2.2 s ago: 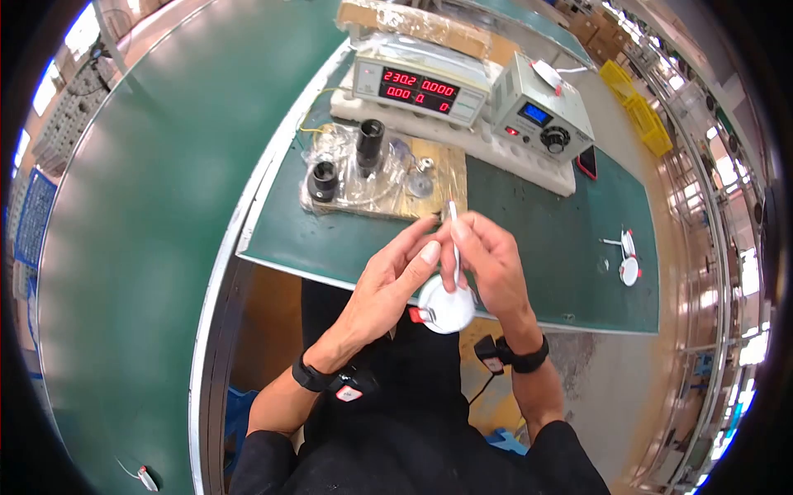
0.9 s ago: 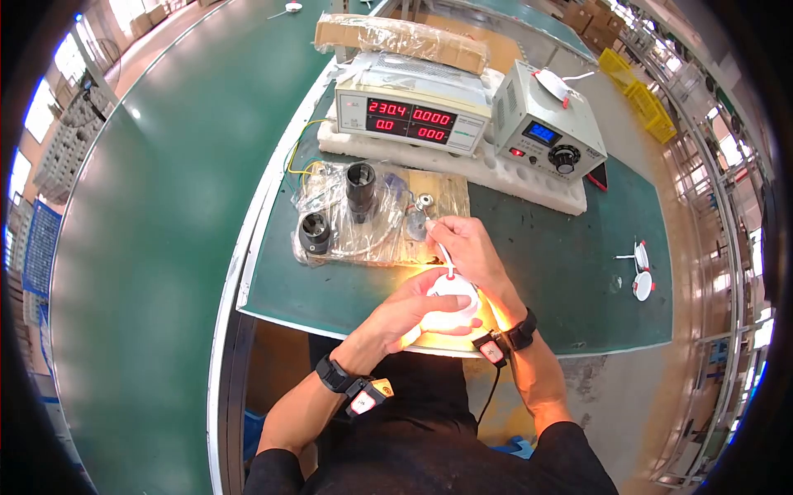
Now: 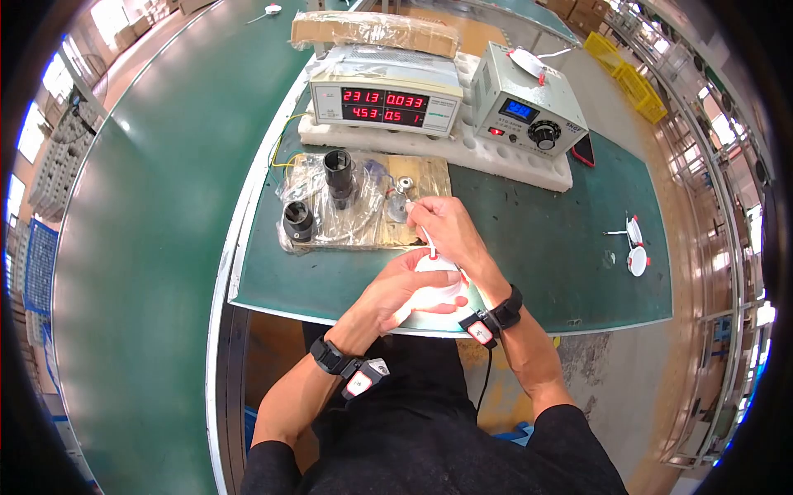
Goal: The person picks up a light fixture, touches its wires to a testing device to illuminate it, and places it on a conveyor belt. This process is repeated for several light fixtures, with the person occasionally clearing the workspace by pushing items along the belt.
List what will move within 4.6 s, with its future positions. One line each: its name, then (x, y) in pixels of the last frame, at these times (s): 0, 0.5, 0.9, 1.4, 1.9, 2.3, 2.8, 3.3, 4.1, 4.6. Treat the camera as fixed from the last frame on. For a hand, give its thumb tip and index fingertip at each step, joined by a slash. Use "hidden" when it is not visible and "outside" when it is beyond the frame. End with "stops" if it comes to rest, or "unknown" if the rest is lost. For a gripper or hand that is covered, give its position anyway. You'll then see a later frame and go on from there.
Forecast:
round white light fixture with cable and red clips: (436, 280) (435, 280) (436, 281) (436, 280) (437, 280) (414, 295) (225, 403) (144, 437) stops
left hand: (455, 274)/(457, 260) (452, 278)/(457, 262) (451, 277)/(457, 263) (450, 281)/(456, 266) (430, 247)/(453, 262) (402, 275)/(413, 271) (150, 371)/(136, 362) (554, 394)/(544, 392) (541, 388)/(537, 383) (509, 317)/(515, 314)
right hand: (412, 207)/(415, 229) (413, 207)/(415, 229) (413, 208)/(415, 228) (413, 208)/(414, 228) (414, 211)/(414, 230) (433, 213)/(426, 229) (628, 215)/(604, 227) (611, 255)/(590, 256) (585, 261)/(569, 264) (546, 250)/(546, 250)

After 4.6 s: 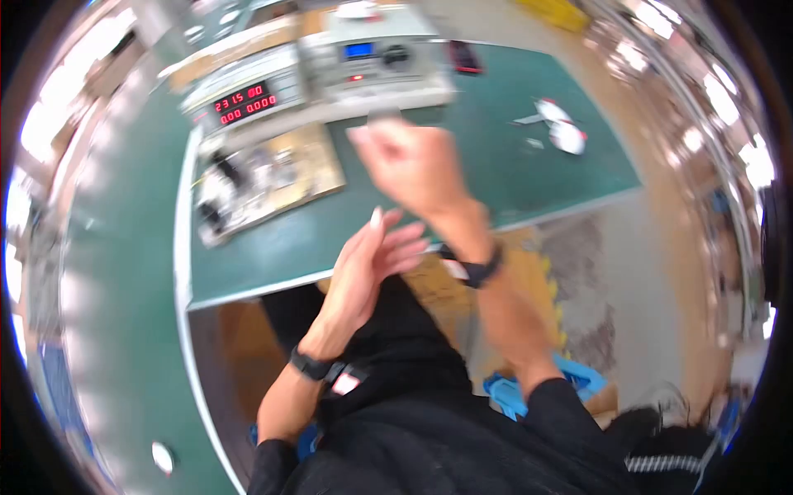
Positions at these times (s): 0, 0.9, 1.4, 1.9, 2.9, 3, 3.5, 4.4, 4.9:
round white light fixture with cable and red clips: (567, 137) (559, 136) (398, 246) (578, 249) outside (479, 52) (306, 250) (322, 263) (339, 253)
left hand: (376, 217)/(404, 220) (295, 323)/(298, 315) (340, 200)/(366, 196) (132, 347)/(136, 331) unknown
right hand: (363, 136)/(374, 138) (544, 145)/(563, 122) (401, 233)/(378, 203) (587, 247)/(577, 211) outside outside/(455, 6) (290, 220)/(288, 217) (264, 228)/(266, 233) (277, 180)/(277, 200)

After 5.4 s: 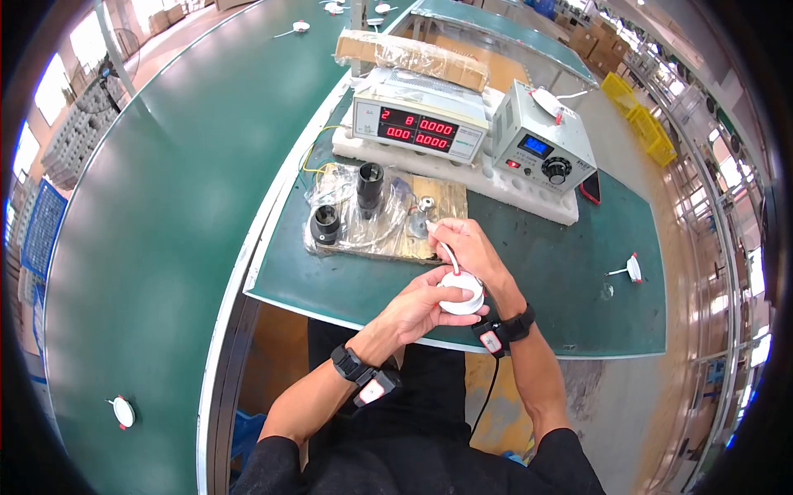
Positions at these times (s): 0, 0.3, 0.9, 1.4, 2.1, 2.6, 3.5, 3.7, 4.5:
left hand: (467, 293)/(475, 276) (468, 284)/(475, 272) (473, 287)/(475, 272) (473, 286)/(474, 272) (471, 289)/(476, 274) (469, 281)/(475, 270) (469, 286)/(474, 271) (471, 291)/(475, 273) (469, 272)/(473, 271)

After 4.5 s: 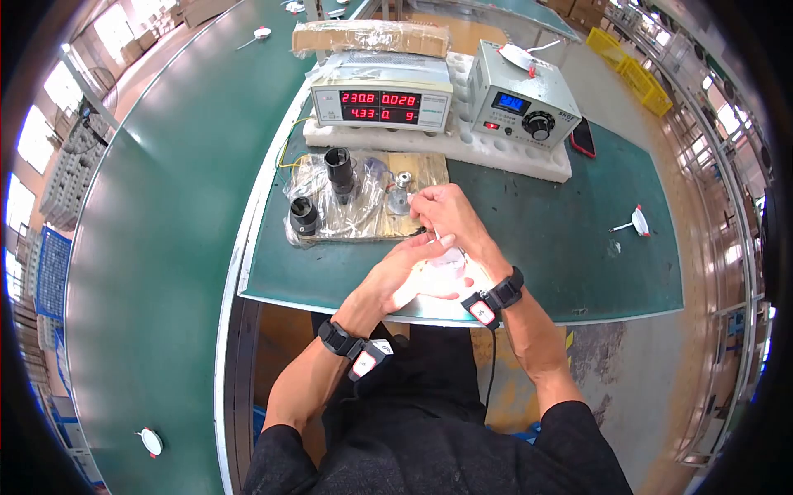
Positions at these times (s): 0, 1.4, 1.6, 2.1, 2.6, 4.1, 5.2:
round white light fixture with cable and red clips: (442, 265) (442, 262) (442, 262) (445, 273) (439, 268) (443, 286) (440, 286)
left hand: (450, 243)/(458, 242) (455, 265)/(461, 250) (455, 264)/(461, 250) (457, 253)/(459, 255) (447, 294)/(420, 214) (440, 306)/(450, 261) (441, 308)/(449, 262)
right hand: (414, 201)/(418, 220) (413, 201)/(417, 220) (413, 202)/(418, 219) (438, 195)/(433, 211) (468, 293)/(465, 281) (443, 304)/(457, 263) (456, 304)/(451, 291)

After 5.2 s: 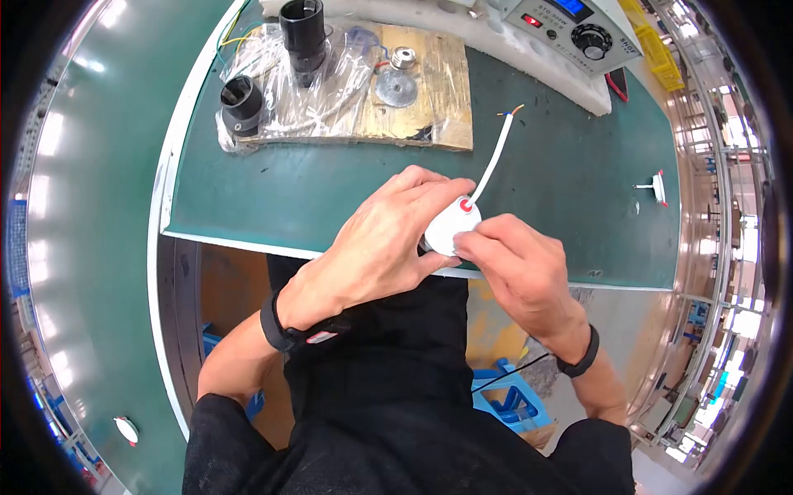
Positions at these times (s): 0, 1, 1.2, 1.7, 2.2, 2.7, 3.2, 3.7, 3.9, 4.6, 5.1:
round white light fixture with cable and red clips: (451, 225) (449, 231) (450, 234) (471, 254) (456, 189) (452, 188) (468, 215) (436, 296) (424, 284) (333, 337) (340, 325)
left hand: (448, 256)/(470, 190) (443, 249)/(474, 200) (448, 259)/(475, 204) (475, 297)/(484, 188) (491, 210)/(436, 146) (487, 206)/(415, 114) (473, 210)/(465, 161) (445, 310)/(465, 225) (429, 282)/(438, 214) (340, 367)/(258, 286) (335, 359)/(272, 243)
right hand: (472, 255)/(471, 238) (460, 258)/(456, 247) (461, 260)/(458, 251) (506, 195)/(493, 172) (430, 100)/(422, 129) (430, 98)/(429, 131) (438, 112)/(428, 132) (510, 191)/(481, 151) (469, 282)/(468, 203) (402, 324)/(377, 206) (471, 338)/(405, 218)

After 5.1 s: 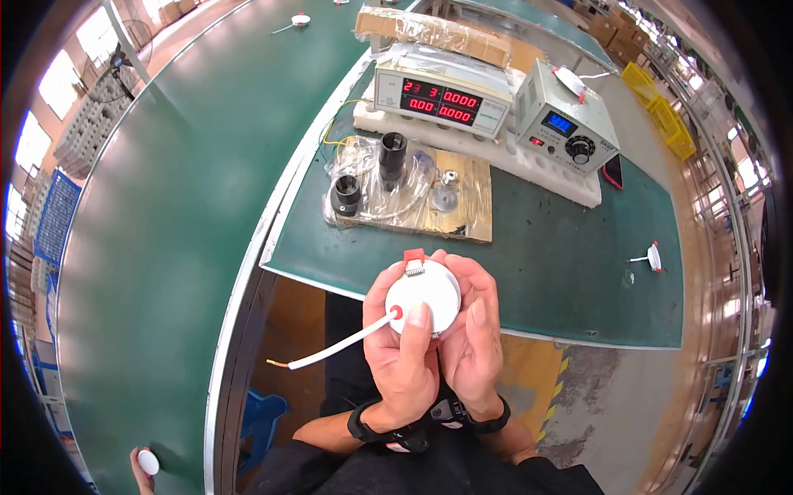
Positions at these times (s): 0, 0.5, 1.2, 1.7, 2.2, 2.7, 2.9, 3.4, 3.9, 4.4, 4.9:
round white light fixture with cable and red clips: (423, 298) (426, 301) (481, 293) (474, 264) stops
left hand: (420, 310)/(395, 263) (427, 308)/(399, 262) (491, 288)/(492, 274) (482, 258)/(489, 252) (482, 247)/(489, 247) (489, 265)/(494, 255) (489, 266)/(496, 254) (486, 265)/(496, 254) (488, 266)/(495, 254) (484, 257)/(493, 252) (478, 249)/(489, 255)
right hand: (478, 301)/(452, 258) (471, 302)/(457, 256) (475, 214)/(465, 231) (455, 194)/(454, 217) (458, 198)/(455, 217) (459, 200)/(454, 218) (459, 201)/(455, 218) (460, 200)/(457, 219) (459, 200)/(456, 219) (459, 201)/(456, 219) (452, 199)/(449, 218)

